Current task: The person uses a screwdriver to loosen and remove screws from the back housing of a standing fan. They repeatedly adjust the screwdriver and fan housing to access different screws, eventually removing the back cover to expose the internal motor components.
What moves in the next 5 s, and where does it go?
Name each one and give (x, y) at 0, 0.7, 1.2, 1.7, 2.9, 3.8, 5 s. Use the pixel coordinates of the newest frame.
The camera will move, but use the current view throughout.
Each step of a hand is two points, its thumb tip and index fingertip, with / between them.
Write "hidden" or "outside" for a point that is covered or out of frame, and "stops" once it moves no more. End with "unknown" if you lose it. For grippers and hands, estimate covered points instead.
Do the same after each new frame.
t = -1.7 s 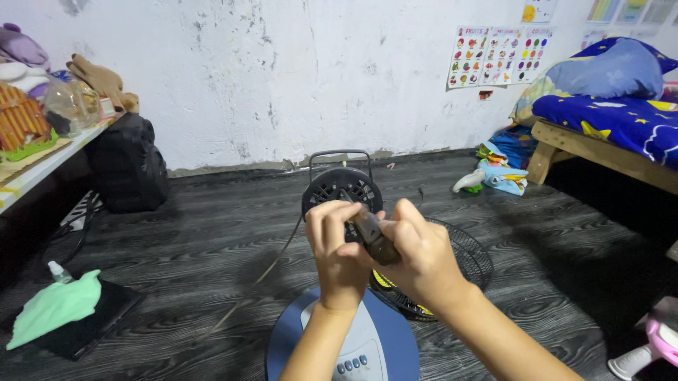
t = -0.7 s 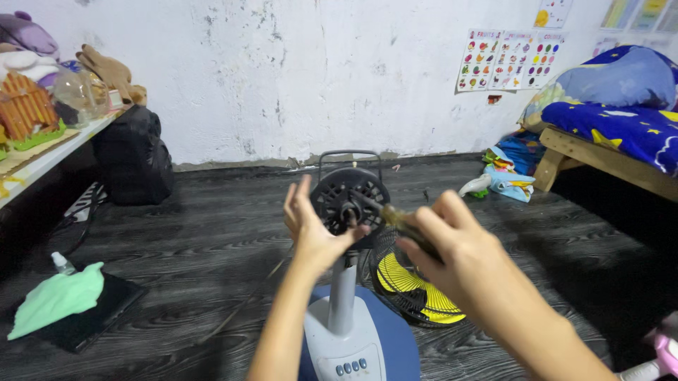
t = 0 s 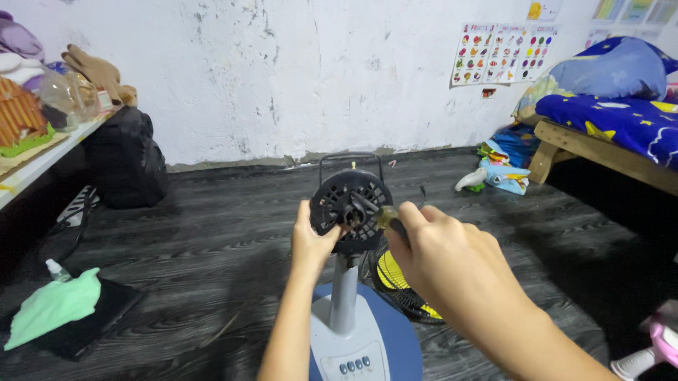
screwdriver with amber handle: (386, 217) (382, 215) (387, 220) (406, 236) (403, 211) stops
black round fan motor housing: (352, 208) (334, 212) (338, 210) (346, 213) (363, 210) (373, 214) (378, 208)
left hand: (346, 222)/(326, 206) (349, 226)/(329, 210) (349, 223)/(329, 209) (349, 226)/(325, 208) (347, 227)/(340, 214) (343, 227)/(338, 219) (328, 215)/(328, 201)
right hand: (391, 233)/(410, 224) (402, 245)/(404, 212) (387, 222)/(402, 240) (426, 228)/(408, 256) (376, 227)/(392, 217) stops

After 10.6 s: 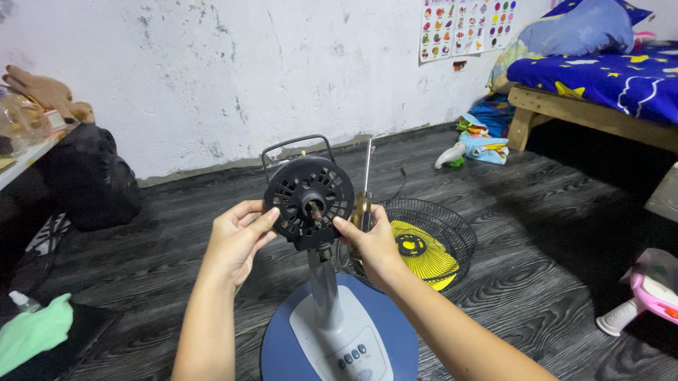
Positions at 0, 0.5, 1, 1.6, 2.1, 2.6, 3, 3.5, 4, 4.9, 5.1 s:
left hand: (274, 212)/(274, 205) (270, 208)/(270, 204) (271, 209)/(273, 204) (271, 209)/(271, 203) (269, 206)/(269, 202) (268, 203)/(270, 199) (267, 201)/(269, 199) (276, 216)/(280, 215) (298, 238)/(295, 226) stops
right hand: (337, 221)/(353, 211) (334, 220)/(353, 209) (338, 216)/(358, 208) (337, 216)/(356, 209) (333, 221)/(351, 212) (331, 221)/(349, 215) (329, 220)/(347, 215) (332, 226)/(346, 219) (333, 227)/(346, 216) (338, 222)/(344, 208) (344, 208)/(350, 199)

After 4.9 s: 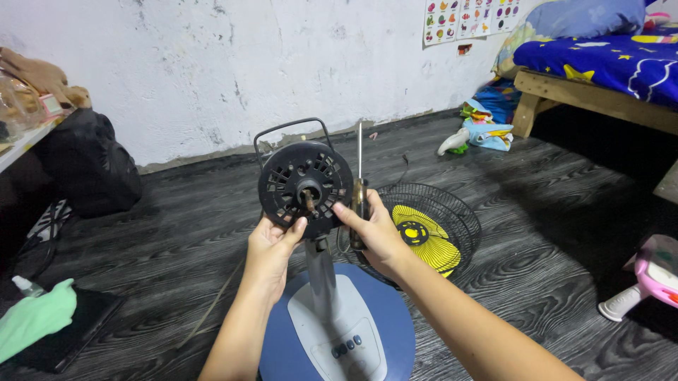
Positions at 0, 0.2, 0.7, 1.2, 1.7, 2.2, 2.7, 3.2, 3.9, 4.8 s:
screwdriver with amber handle: (359, 184) (370, 175) (358, 168) (362, 168) (366, 169) (366, 174) (364, 170) (389, 202) outside outside
left hand: (303, 222)/(297, 208) (302, 221)/(294, 207) (297, 220)/(291, 208) (297, 223)/(291, 206) (300, 221)/(293, 208) (299, 218)/(294, 209) (301, 219)/(294, 210) (280, 235)/(275, 221) outside outside
right hand: (339, 207)/(345, 193) (345, 193)/(352, 183) (338, 186)/(340, 176) (332, 194)/(340, 178) (338, 190)/(344, 180) (338, 191)/(347, 183) (336, 190)/(349, 181) (368, 217)/(373, 217) outside outside

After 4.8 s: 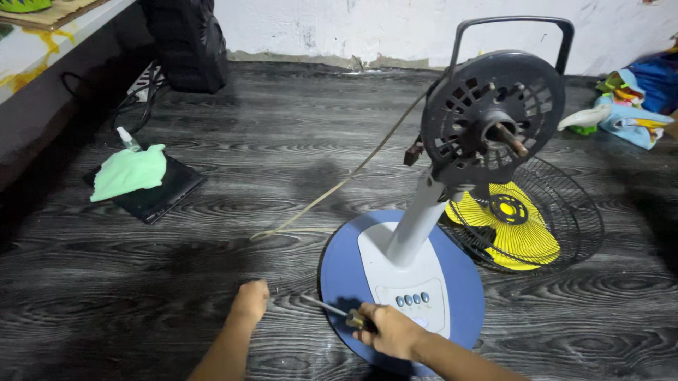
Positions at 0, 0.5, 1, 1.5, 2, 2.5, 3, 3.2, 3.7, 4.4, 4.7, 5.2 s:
screwdriver with amber handle: (352, 317) (358, 313) (387, 270) (502, 252) (556, 262) (575, 258) (571, 250) (569, 242) (557, 248) (531, 222) (525, 215) (525, 213)
small metal screw: hidden hidden hidden (399, 162) (458, 159) (485, 160) (487, 152) (499, 143) (480, 145) (479, 116) (483, 115) (488, 112)
left hand: (260, 295)/(265, 291) (273, 287)/(272, 286) (303, 230)/(315, 212) (392, 162)/(401, 153) (452, 165)/(456, 152) (479, 162)/(471, 159) (475, 158)/(464, 155) (463, 178)/(452, 171) (433, 118)/(431, 99) (436, 115)/(437, 104) (436, 117)/(440, 108) (434, 117)/(440, 111)
right hand: (365, 333)/(356, 323) (372, 324)/(362, 320) (399, 294)/(393, 273) (514, 294)/(508, 248) (586, 302)/(552, 295) (589, 309)/(571, 260) (582, 295)/(567, 248) (579, 292)/(565, 243) (568, 302)/(555, 245) (543, 275)/(528, 219) (538, 262)/(521, 208) (550, 238)/(517, 201)

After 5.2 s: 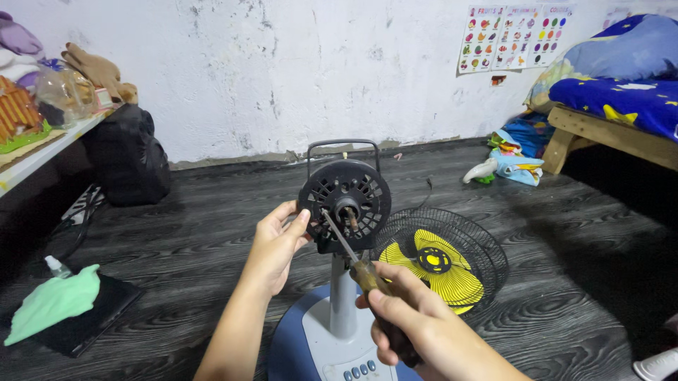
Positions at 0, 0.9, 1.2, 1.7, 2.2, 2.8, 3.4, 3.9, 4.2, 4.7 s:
screwdriver with amber handle: (363, 274) (365, 266) (369, 264) (345, 253) (328, 277) (307, 275) (326, 274) (339, 280) (347, 277) (358, 272)
right hand: (371, 290)/(365, 265) (369, 278)/(361, 257) (380, 306)/(371, 251) (339, 291)/(338, 258) (349, 290)/(333, 261) (325, 275)/(291, 273) (342, 265)/(306, 262) (359, 261)/(334, 265) (364, 260)/(335, 261) (367, 245)/(347, 239)

